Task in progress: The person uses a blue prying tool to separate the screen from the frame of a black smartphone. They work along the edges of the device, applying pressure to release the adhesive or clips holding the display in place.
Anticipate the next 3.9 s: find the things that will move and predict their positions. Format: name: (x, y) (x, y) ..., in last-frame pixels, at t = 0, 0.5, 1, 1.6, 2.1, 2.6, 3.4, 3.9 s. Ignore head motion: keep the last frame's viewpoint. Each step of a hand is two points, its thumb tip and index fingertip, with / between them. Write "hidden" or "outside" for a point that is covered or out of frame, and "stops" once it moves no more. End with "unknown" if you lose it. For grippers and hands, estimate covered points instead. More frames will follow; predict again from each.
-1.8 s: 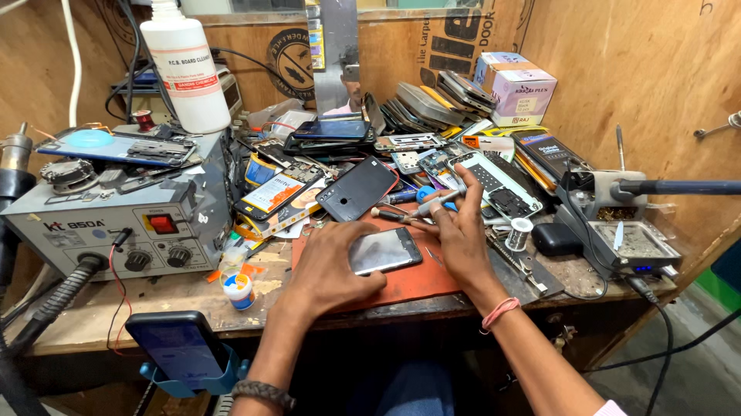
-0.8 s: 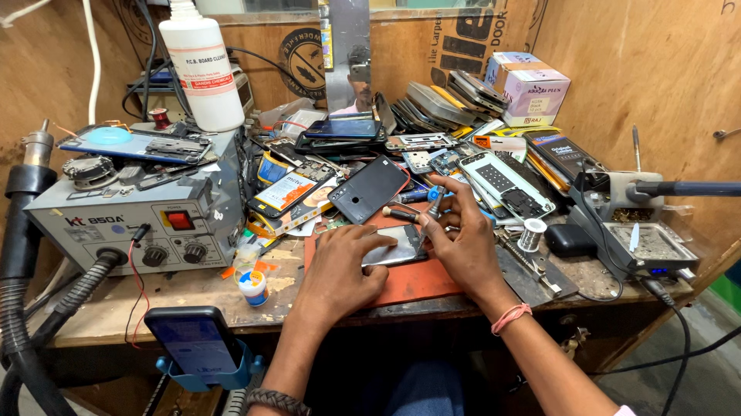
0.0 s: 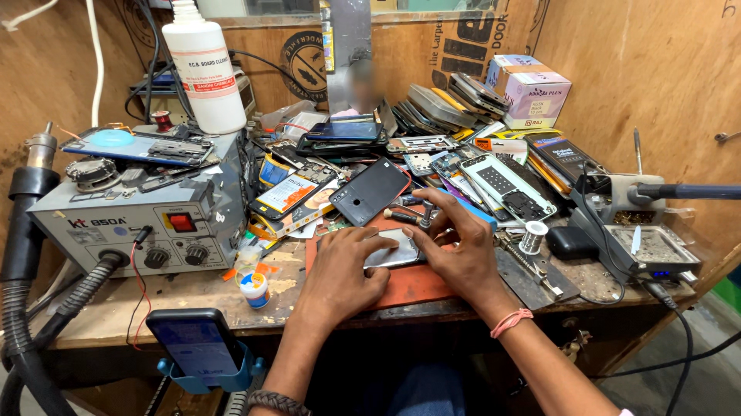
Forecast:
right hand: (406, 230)/(415, 188) (417, 225)/(415, 184) (419, 227)/(420, 183) (417, 228)/(418, 180) (416, 229)/(420, 184) (416, 228)/(421, 183) (430, 227)/(428, 179) (433, 230)/(426, 178)

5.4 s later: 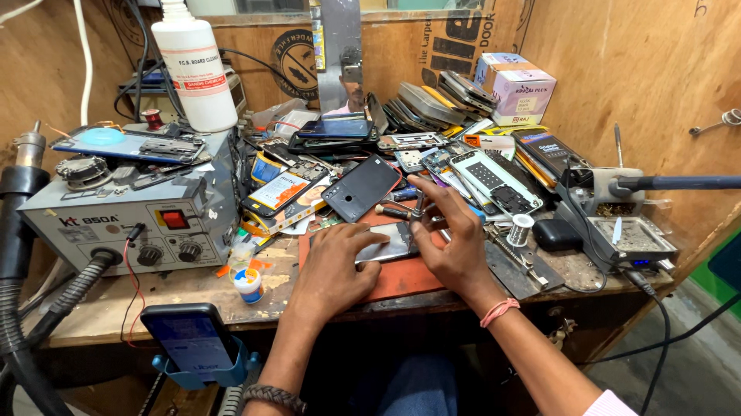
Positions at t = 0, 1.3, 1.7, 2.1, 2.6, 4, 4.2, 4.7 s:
left hand: (370, 265)/(383, 241) (370, 265)/(383, 241) (369, 264)/(383, 241) (370, 264)/(383, 241) (302, 295)/(279, 284) (234, 345)/(176, 351) (233, 345)/(172, 348) (234, 347)/(159, 354)

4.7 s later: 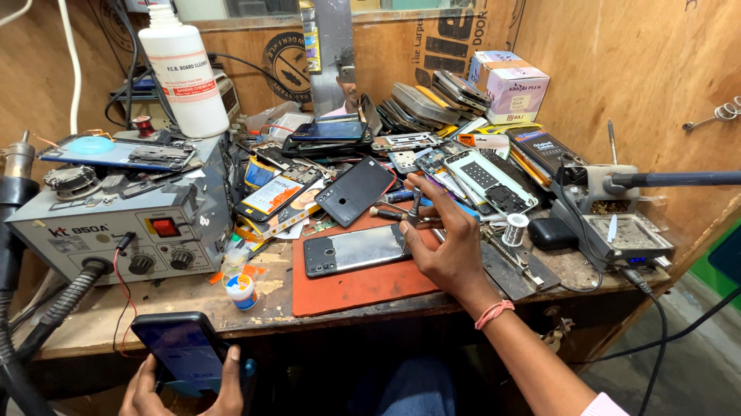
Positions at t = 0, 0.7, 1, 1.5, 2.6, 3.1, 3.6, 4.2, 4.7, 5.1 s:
small gray screwdriver: (413, 214) (409, 215) (405, 216) (402, 219) (398, 223) (401, 221) (400, 227) (406, 225) (408, 216) (403, 216)
left hand: (229, 355)/(153, 363) (304, 287)/(281, 272) (364, 249)/(361, 239) (364, 245)/(357, 232) (367, 271)/(371, 245) (363, 272)/(365, 242) (363, 270)/(356, 225) (362, 269)/(353, 223) (362, 271)/(359, 235) (372, 265)/(366, 251)

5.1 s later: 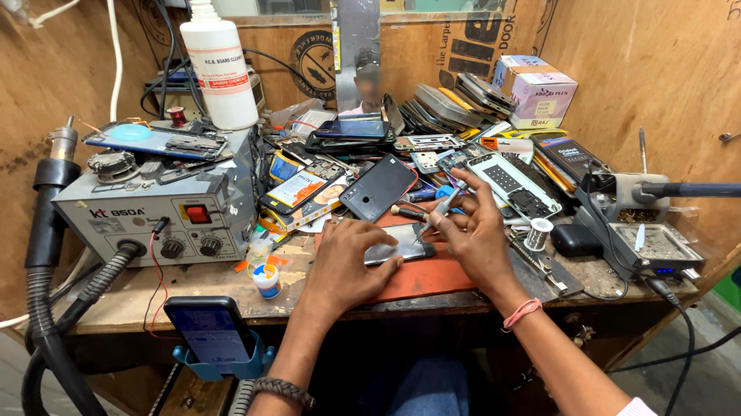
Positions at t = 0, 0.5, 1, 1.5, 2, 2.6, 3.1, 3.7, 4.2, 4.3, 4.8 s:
black smartphone with silver panel: (386, 245) (388, 244) (379, 247) (380, 247) (380, 247) (385, 246) (388, 242) (387, 243) (375, 216) (377, 220) (391, 228)
small gray screwdriver: (439, 211) (426, 211) (462, 202) (453, 219) (447, 225) (451, 232) stops
blue prying tool with metal tip: (454, 198) (454, 198) (454, 198) (454, 198) (454, 198) (469, 204) (469, 202) (476, 183) (446, 199) (439, 202) (432, 205)
left hand: (397, 261)/(391, 247) (397, 253)/(393, 249) (334, 230)/(328, 228) (316, 234)/(313, 229) (301, 232)/(310, 214) (381, 269)/(362, 227) (379, 258)/(369, 219) (381, 248)/(369, 222) (369, 212)/(358, 192) (373, 217)/(369, 201) (397, 218)/(394, 217)
right hand: (434, 214)/(450, 171) (425, 220)/(437, 176) (455, 207)/(495, 162) (439, 216)/(444, 206) (435, 229)/(432, 222) (457, 221)/(476, 200) (462, 206)/(483, 195) (477, 190)/(481, 177) (458, 199)/(439, 198) (452, 201)/(436, 199) (443, 207)/(430, 198)

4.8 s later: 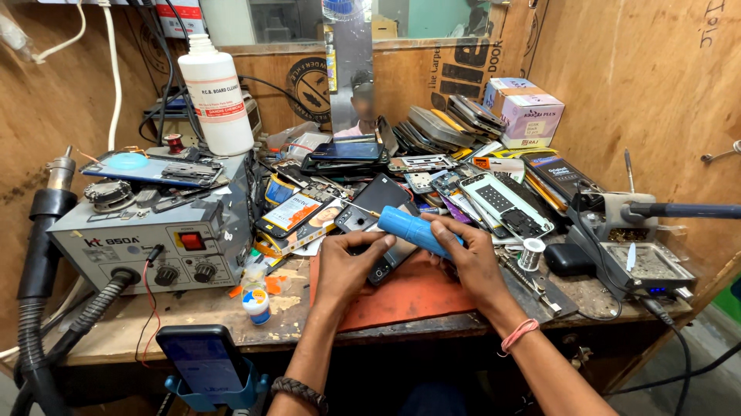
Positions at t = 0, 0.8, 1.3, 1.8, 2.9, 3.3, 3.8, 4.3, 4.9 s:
black smartphone with silver panel: (383, 250) (378, 240) (373, 230) (359, 216) (354, 216) stops
blue prying tool with metal tip: (417, 232) (456, 205) (447, 229) (431, 241) (427, 258) (424, 266) (430, 262) (427, 266) (425, 269)
left hand: (390, 240)/(387, 238) (374, 243)/(339, 213) (369, 238)/(359, 216) (348, 222)/(341, 215) (344, 220)/(332, 211) stops
right hand: (434, 228)/(422, 218) (461, 216)/(460, 200) (441, 238)/(453, 214) (416, 245)/(422, 220) (417, 233)/(416, 242) (412, 238)/(409, 242) (422, 231)/(419, 250) (420, 231)/(415, 256) (419, 233)/(412, 253)

